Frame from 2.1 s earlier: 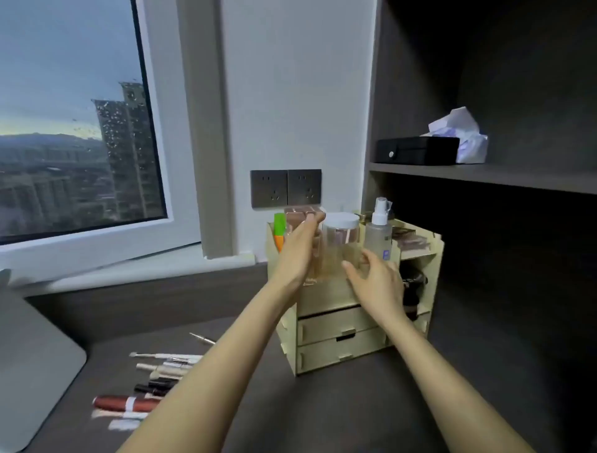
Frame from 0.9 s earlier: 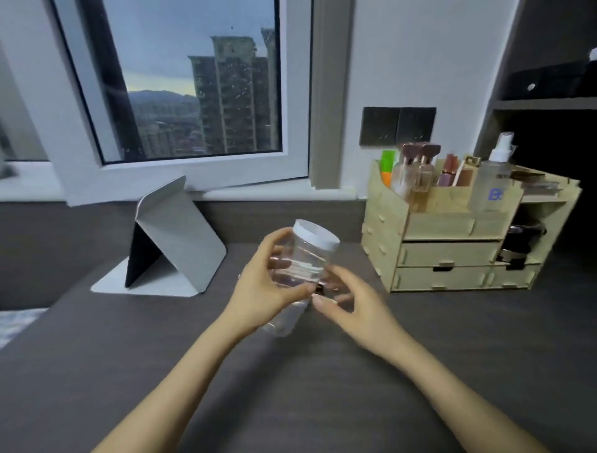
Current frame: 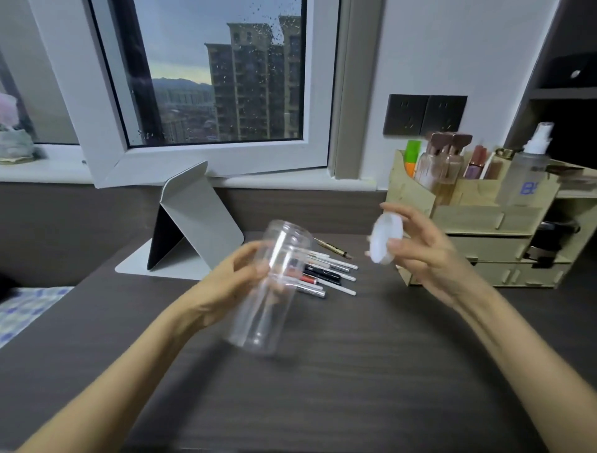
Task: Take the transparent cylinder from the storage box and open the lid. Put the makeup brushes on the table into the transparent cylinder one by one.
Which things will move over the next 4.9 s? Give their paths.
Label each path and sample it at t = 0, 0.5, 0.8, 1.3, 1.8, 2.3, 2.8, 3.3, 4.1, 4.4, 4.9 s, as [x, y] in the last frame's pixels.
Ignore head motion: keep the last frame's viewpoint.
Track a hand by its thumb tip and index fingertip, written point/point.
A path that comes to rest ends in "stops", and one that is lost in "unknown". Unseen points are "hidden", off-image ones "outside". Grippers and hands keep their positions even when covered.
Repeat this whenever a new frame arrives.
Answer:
transparent plastic cylinder: [271, 288] [249, 254] [227, 254] [241, 256] [257, 263] [241, 255] [225, 253] [246, 259] [239, 254] [243, 256] [247, 260]
white round lid: [385, 238] [391, 305] [384, 301] stops
silver makeup pen: [309, 291] [309, 291] [293, 285] [296, 255] [253, 271] [239, 265] [223, 263] [240, 269] hidden hidden hidden
red mascara tube: [298, 276] [298, 276] [298, 276] [298, 276] [298, 276] [298, 276] [268, 264] [290, 214] [240, 265] [243, 268] [247, 271]
slim black makeup pencil: [322, 276] [322, 276] [322, 276] [322, 276] [322, 276] [322, 276] [322, 276] [322, 276] [294, 267] [295, 264] [301, 217]
left hand: [277, 277]/[282, 248] [271, 261]/[226, 217] [250, 260]/[200, 220] [259, 271]/[228, 224] [266, 277]/[254, 234] [251, 271]/[230, 227] [238, 271]/[208, 227] [256, 276]/[238, 232] [246, 271]/[222, 227] [252, 274]/[230, 229] [257, 274]/[238, 232]
right hand: [385, 253]/[379, 209] [382, 310]/[395, 292] [306, 300]/[315, 287] [297, 245]/[299, 250] [280, 256]/[276, 249] [306, 265]/[302, 267] [262, 259]/[276, 252] [311, 202]/[329, 187] [306, 262]/[309, 264] [310, 259]/[306, 260] [305, 216]/[314, 207]

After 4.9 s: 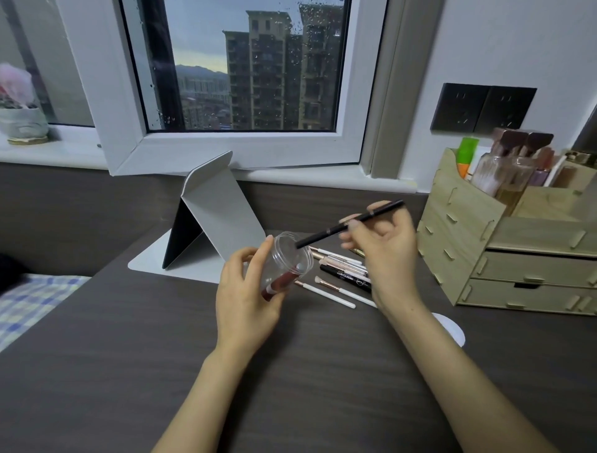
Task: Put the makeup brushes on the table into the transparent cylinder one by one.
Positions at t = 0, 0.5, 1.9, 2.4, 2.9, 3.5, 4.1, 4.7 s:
transparent plastic cylinder: [278, 268] [285, 271] [295, 281] [275, 265] [280, 269] [288, 275] [279, 267] [289, 272]
slim black makeup pencil: [350, 224] [284, 286] hidden hidden hidden hidden hidden hidden
black makeup pen: [346, 277] [346, 277] [313, 285] [273, 279] [279, 281] hidden hidden hidden
white brush with long fluffy head: [354, 269] [354, 269] hidden [344, 262] [368, 240] [295, 288] [274, 278] [285, 285]
beige makeup brush: [331, 261] [331, 261] [331, 261] [331, 261] [331, 261] [325, 267] [322, 271] [343, 236]
left hand: [287, 285]/[270, 236] [287, 288]/[278, 240] [294, 296]/[301, 249] [279, 285]/[265, 234] [281, 288]/[270, 237] [294, 292]/[289, 242] [284, 284]/[268, 236] [297, 283]/[281, 241]
right hand: [351, 222]/[366, 213] [329, 246]/[309, 256] [327, 280]/[314, 276] [351, 269]/[358, 262] [368, 240]/[367, 249] [311, 266]/[297, 264] [320, 268]/[327, 265] [344, 231]/[357, 226]

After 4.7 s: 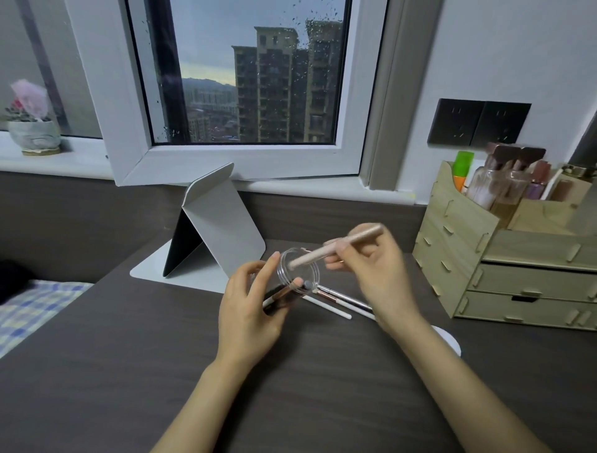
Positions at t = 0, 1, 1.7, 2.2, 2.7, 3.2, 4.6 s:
transparent plastic cylinder: [285, 282] [271, 274] [287, 284] [274, 275] [277, 278] [289, 286] [291, 286]
white brush with long fluffy head: [280, 294] [266, 285] [285, 298] [269, 286] [272, 287] hidden hidden
beige makeup brush: [336, 247] [274, 279] hidden hidden hidden hidden hidden
slim white makeup pencil: [347, 299] [328, 288] [304, 272] hidden hidden hidden hidden
white brush with small round head: [353, 307] [353, 307] [353, 307] [342, 308] [367, 259] [315, 274] hidden
white brush with rose-gold tip: [324, 305] [324, 305] [324, 305] [324, 305] [324, 305] [324, 305] [325, 258]
left hand: [292, 292]/[277, 251] [278, 293]/[259, 245] [294, 300]/[280, 252] [281, 295]/[263, 246] [283, 294]/[266, 247] [295, 302]/[284, 254] [297, 300]/[284, 254]
right hand: [337, 242]/[349, 237] [338, 287]/[335, 290] [312, 259]/[307, 247] [347, 282]/[347, 287] [368, 260]/[366, 259] [320, 263]/[315, 264] [342, 242]/[356, 222]

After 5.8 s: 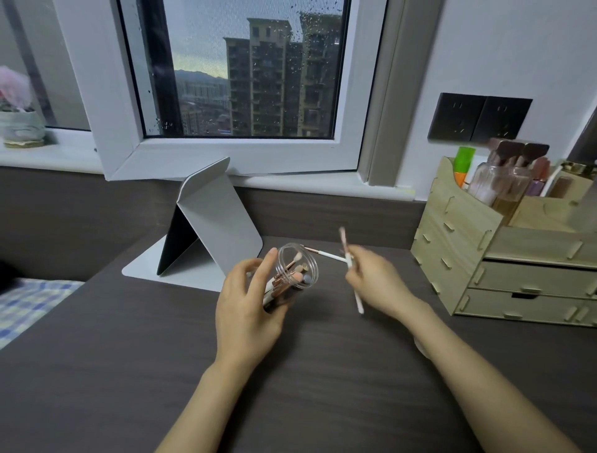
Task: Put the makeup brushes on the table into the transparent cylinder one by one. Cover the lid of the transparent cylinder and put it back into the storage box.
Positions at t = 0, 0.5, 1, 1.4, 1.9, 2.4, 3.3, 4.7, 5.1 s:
transparent plastic cylinder: [285, 278] [287, 282] [286, 277] [288, 276] [287, 283] [285, 279] [279, 272] [292, 282] [316, 286]
white round lid: [422, 347] [422, 347] [422, 347] [422, 347] [422, 347] [422, 347] [422, 347] [432, 339] [425, 253]
thin white makeup brush: [352, 271] [301, 265] hidden hidden hidden hidden hidden hidden hidden
gold makeup brush: [374, 268] [374, 268] [357, 259] [368, 237] [318, 253] [288, 266] hidden hidden hidden
left hand: [288, 300]/[274, 248] [290, 302]/[282, 250] [289, 299]/[275, 248] [291, 298]/[277, 247] [295, 301]/[281, 250] [290, 300]/[277, 248] [285, 295]/[266, 242] [304, 309]/[277, 247] [335, 319]/[306, 257]
right hand: [353, 266]/[345, 253] [304, 255]/[302, 268] [375, 260]/[372, 257] [377, 256]/[377, 252] [297, 259]/[296, 261] [311, 250]/[314, 240] [342, 254]/[342, 251] [410, 345]/[419, 306] [439, 256]/[431, 244]

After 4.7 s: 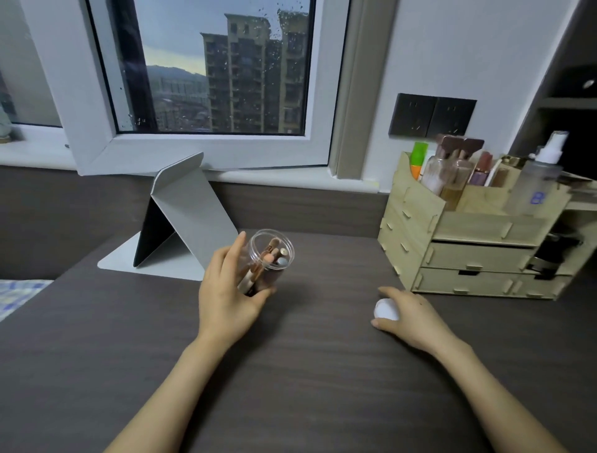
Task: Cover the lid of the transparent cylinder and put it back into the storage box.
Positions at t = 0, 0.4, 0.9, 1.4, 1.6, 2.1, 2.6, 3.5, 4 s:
transparent plastic cylinder: [261, 264] [282, 266] [300, 319] [307, 341] [308, 328] [308, 326] [402, 238] [505, 177] [490, 184]
white round lid: [387, 311] [362, 226] [325, 248] [339, 270] [349, 266] [352, 274] [444, 187] [536, 136] [508, 147]
red mascara tube: hidden [292, 277] [310, 323] [311, 344] [312, 337] [322, 340] [428, 224] [510, 193] [496, 190]
slim black makeup pencil: hidden hidden [294, 329] [292, 351] [289, 346] [304, 341] hidden hidden hidden
left hand: [273, 289]/[246, 233] [300, 295]/[273, 241] [323, 321]/[314, 271] [324, 335]/[336, 282] [326, 335]/[335, 287] [339, 341]/[337, 274] [431, 251]/[410, 181] [457, 199]/[477, 168] [457, 201]/[469, 188]
right hand: [370, 319]/[379, 286] [376, 230]/[376, 224] [331, 251]/[332, 247] [349, 280]/[321, 242] [338, 289]/[309, 244] [340, 285]/[322, 247] [390, 218]/[402, 165] [493, 170]/[509, 134] [468, 171]/[482, 149]

